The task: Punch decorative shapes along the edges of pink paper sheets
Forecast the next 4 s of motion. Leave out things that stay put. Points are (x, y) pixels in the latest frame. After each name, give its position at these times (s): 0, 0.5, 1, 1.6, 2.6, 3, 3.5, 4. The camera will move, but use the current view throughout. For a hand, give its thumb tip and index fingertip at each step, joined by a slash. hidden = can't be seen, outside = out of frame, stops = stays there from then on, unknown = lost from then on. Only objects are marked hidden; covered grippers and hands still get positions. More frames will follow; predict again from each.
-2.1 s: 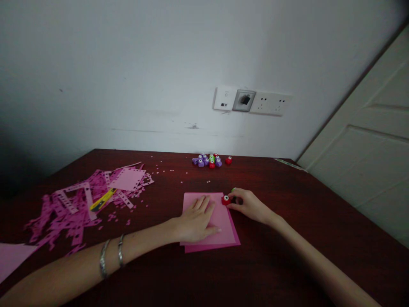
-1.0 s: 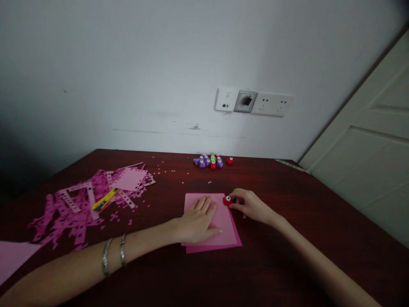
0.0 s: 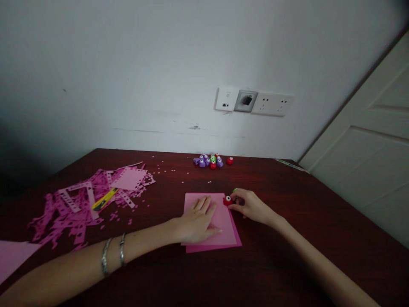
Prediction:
red craft punch: (228, 200) (228, 200) (229, 200) (229, 201) (238, 197) stops
right hand: (229, 205)/(230, 203) (229, 204)/(230, 202) (230, 205)/(232, 202) (232, 205)/(231, 201) (240, 201)/(239, 197) (248, 191)/(250, 198) (249, 191)/(252, 200) (248, 191)/(253, 201)

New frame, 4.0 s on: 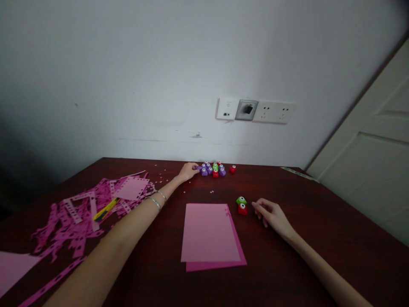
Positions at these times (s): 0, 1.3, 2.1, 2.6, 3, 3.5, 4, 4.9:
purple craft punch: (199, 170) (219, 202) (239, 217) stops
left hand: (200, 170)/(200, 169) (214, 204)/(221, 200) (207, 211)/(207, 205) (203, 223)/(202, 206) (202, 222)/(203, 204) (200, 206)/(201, 206) (203, 206)/(202, 207) (204, 206)/(203, 207)
right hand: (253, 202)/(258, 213) (236, 209)/(234, 204) (242, 223)/(242, 218) (242, 224)/(244, 220) (242, 225)/(243, 220) (242, 223)/(243, 220) (242, 225)/(241, 221) (242, 225)/(240, 221)

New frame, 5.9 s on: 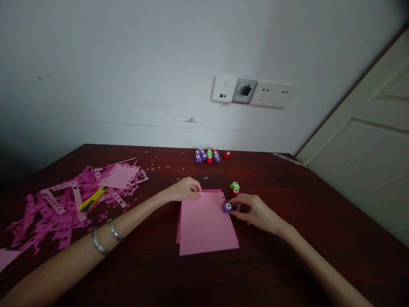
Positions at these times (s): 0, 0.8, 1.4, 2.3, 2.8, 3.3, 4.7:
light pink paper sheet: (206, 221) (206, 222) (206, 222) (207, 223) (206, 224) (204, 216) (202, 213)
purple craft punch: (227, 207) (226, 208) (227, 209) (227, 210) (226, 210) (231, 206) (239, 200)
left hand: (201, 197)/(201, 196) (212, 224)/(209, 204) (228, 199)/(218, 210) (232, 210)/(221, 213) (218, 240)/(212, 209) (212, 231)/(210, 202) (199, 163)/(197, 158)
right hand: (231, 212)/(227, 206) (231, 212)/(227, 206) (225, 203)/(236, 219) (220, 202)/(236, 221) (228, 211)/(230, 207) (232, 210)/(230, 205) (241, 207)/(236, 208)

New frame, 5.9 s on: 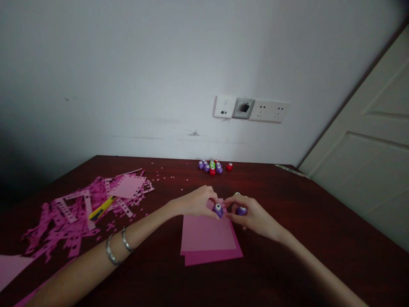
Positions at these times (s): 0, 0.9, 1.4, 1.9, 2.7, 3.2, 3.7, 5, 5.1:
purple craft punch: (219, 211) (227, 207) (231, 205) (235, 207) (233, 211) (233, 210) (232, 212) (227, 218) (227, 218)
left hand: (220, 220)/(219, 210) (210, 208)/(205, 196) (204, 214)/(203, 200) (201, 202)/(203, 203) (201, 197)/(202, 198) (201, 197)/(201, 199) (201, 197)/(202, 199) (207, 210)/(198, 206) (206, 210)/(198, 205)
right hand: (227, 214)/(223, 207) (230, 213)/(228, 209) (233, 209)/(233, 207) (237, 212)/(236, 207) (237, 217)/(234, 211) (237, 217)/(234, 211) (236, 218)/(232, 213) (231, 223)/(227, 218) (231, 223)/(227, 219)

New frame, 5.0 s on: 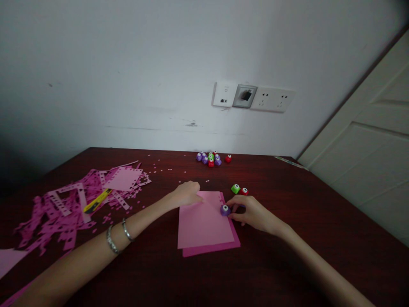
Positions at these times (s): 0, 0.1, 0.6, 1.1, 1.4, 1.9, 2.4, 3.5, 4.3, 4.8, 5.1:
purple craft punch: (225, 210) (225, 210) (225, 210) (225, 210) (225, 210) (226, 211) (226, 212) (231, 210) (240, 209) stops
left hand: (205, 202)/(196, 198) (204, 201)/(196, 197) (214, 212)/(207, 202) (213, 225)/(205, 209) (218, 216)/(207, 208) (234, 211)/(219, 213) (235, 214)/(220, 215) (216, 235)/(211, 201) (204, 175)/(199, 162) unknown
right hand: (229, 214)/(225, 210) (229, 215)/(225, 210) (230, 203)/(235, 211) (223, 204)/(235, 219) (223, 205)/(239, 225) (224, 209)/(236, 222) (224, 210)/(237, 223) (233, 213)/(231, 211) (244, 210)/(243, 211) (240, 223)/(235, 220) (240, 221)/(235, 219)

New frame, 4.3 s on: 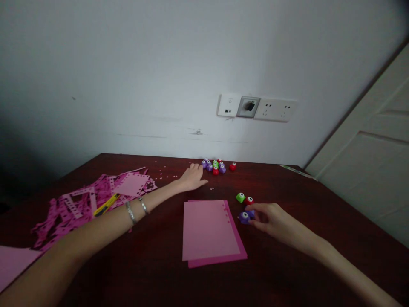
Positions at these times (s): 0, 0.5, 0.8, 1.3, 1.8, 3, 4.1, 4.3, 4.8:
purple craft punch: (204, 165) (203, 164) (203, 164) (214, 171) (222, 206) (229, 210) (238, 214) (238, 218) (238, 221)
right hand: (249, 220)/(248, 221) (245, 233)/(240, 230) (245, 230)/(240, 229) (240, 212)/(234, 208) (228, 211)/(221, 206) (229, 212)/(229, 214) (239, 217)/(241, 221) (238, 221)/(241, 226) (238, 227)/(240, 231)

